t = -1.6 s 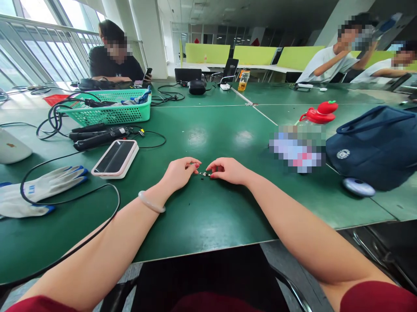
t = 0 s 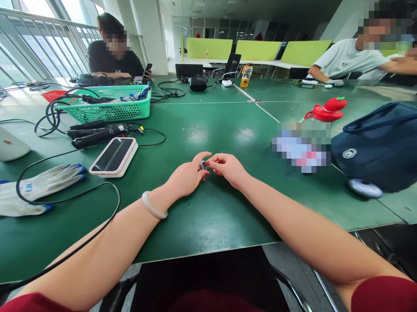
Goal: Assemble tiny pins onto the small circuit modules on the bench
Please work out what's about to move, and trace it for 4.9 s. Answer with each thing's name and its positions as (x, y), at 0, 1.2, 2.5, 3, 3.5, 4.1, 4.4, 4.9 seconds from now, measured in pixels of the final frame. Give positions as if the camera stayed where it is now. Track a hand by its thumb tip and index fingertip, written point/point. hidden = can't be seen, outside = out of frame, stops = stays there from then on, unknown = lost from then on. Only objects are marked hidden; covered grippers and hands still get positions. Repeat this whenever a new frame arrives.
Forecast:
left hand: (205, 171)/(210, 156) (205, 173)/(213, 154) (199, 165)/(204, 162) (202, 167)/(207, 163) (201, 170)/(204, 162) (207, 175)/(208, 169) (207, 175)/(208, 168) (199, 168)/(201, 160)
right hand: (205, 162)/(209, 166) (204, 166)/(207, 170) (206, 164)/(206, 167) (205, 164)/(204, 167) (214, 183)/(215, 183) (206, 169)/(205, 172) (207, 168)/(206, 171) (206, 173)/(204, 173)

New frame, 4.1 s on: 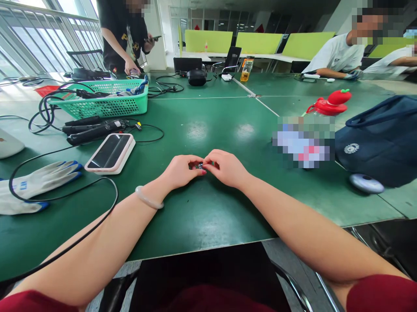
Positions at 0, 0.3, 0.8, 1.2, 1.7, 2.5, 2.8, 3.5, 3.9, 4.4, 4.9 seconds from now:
small circuit module: (200, 166) (200, 166) (195, 161) (194, 160) (198, 161) stops
left hand: (206, 172)/(207, 166) (206, 172)/(207, 165) (198, 164)/(200, 157) (197, 164)/(198, 157) (200, 166)/(201, 159) (205, 166)/(207, 159) (206, 163)/(207, 158) (206, 162)/(208, 159) (204, 160)/(203, 155) stops
right hand: (205, 166)/(204, 168) (206, 165)/(204, 168) (204, 169)/(203, 170) (202, 174)/(200, 176) (206, 160)/(205, 163) (204, 160)/(202, 162) (202, 162)/(203, 163) (205, 162)/(205, 162) (204, 165)/(206, 162) (204, 173)/(206, 177) (203, 174)/(206, 175)

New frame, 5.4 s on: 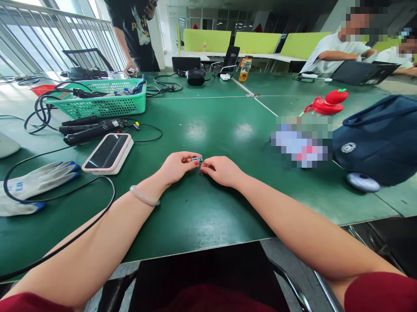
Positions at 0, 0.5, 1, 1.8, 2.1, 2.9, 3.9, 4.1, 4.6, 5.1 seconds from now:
small circuit module: (196, 159) (199, 162) (199, 163) (199, 163) (198, 160) (193, 160) hidden hidden (157, 149) (191, 162)
left hand: (202, 163)/(202, 157) (202, 167)/(203, 160) (202, 169)/(203, 161) (204, 170)/(204, 163) (202, 165)/(202, 158) (203, 163)/(206, 157) (151, 149)/(151, 146) (150, 148)/(148, 143) (163, 152)/(164, 151) (195, 164)/(198, 164)
right hand: (201, 171)/(205, 174) (210, 168)/(210, 170) (211, 165)/(210, 169) (206, 160)/(203, 163) (206, 158)/(202, 157) (197, 166)/(200, 167) (207, 162)/(206, 167) (207, 162)/(206, 167) (207, 164)/(205, 169) (203, 171)/(199, 163)

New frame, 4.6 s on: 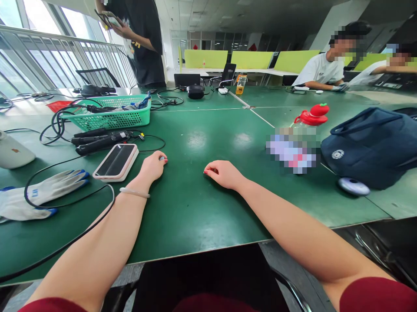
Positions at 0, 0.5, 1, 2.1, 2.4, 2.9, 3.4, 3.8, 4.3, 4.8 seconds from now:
small circuit module: (162, 159) (192, 170) (194, 166) (200, 167) (200, 166) (200, 166) (192, 166) stops
left hand: (167, 160)/(168, 160) (196, 172)/(199, 172) (201, 168)/(200, 166) (200, 171)/(203, 162) (201, 170)/(203, 162) (201, 171)/(205, 164) (193, 169)/(197, 165) stops
right hand: (207, 172)/(206, 176) (204, 178)/(200, 171) (199, 177)/(200, 178) (204, 168)/(204, 167) (203, 169)/(204, 168) (203, 168)/(203, 169) (199, 177)/(199, 176) (202, 174)/(202, 177) (207, 172)/(202, 177) (202, 176)/(202, 177)

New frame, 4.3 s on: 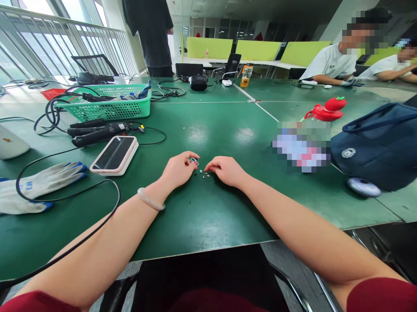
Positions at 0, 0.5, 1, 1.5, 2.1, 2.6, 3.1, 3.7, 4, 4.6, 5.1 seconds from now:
small circuit module: (194, 161) (195, 161) (198, 163) (195, 162) (194, 162) (194, 162) (194, 161) (195, 162) (201, 164) stops
left hand: (196, 162)/(199, 159) (194, 163)/(198, 159) (196, 166)/(201, 161) (195, 163)/(198, 159) (195, 163)/(197, 160) (195, 163)/(198, 160) (194, 163)/(197, 159) (196, 163)/(198, 159) (203, 168)/(202, 163) (206, 169)/(203, 164) (208, 171)/(204, 164)
right hand: (210, 167)/(205, 172) (204, 171)/(204, 172) (204, 168)/(205, 171) (203, 171)/(205, 174) (202, 172)/(201, 170) (202, 171)/(202, 172) (201, 171)/(199, 170) (205, 167)/(204, 170) (206, 163)/(206, 165) stops

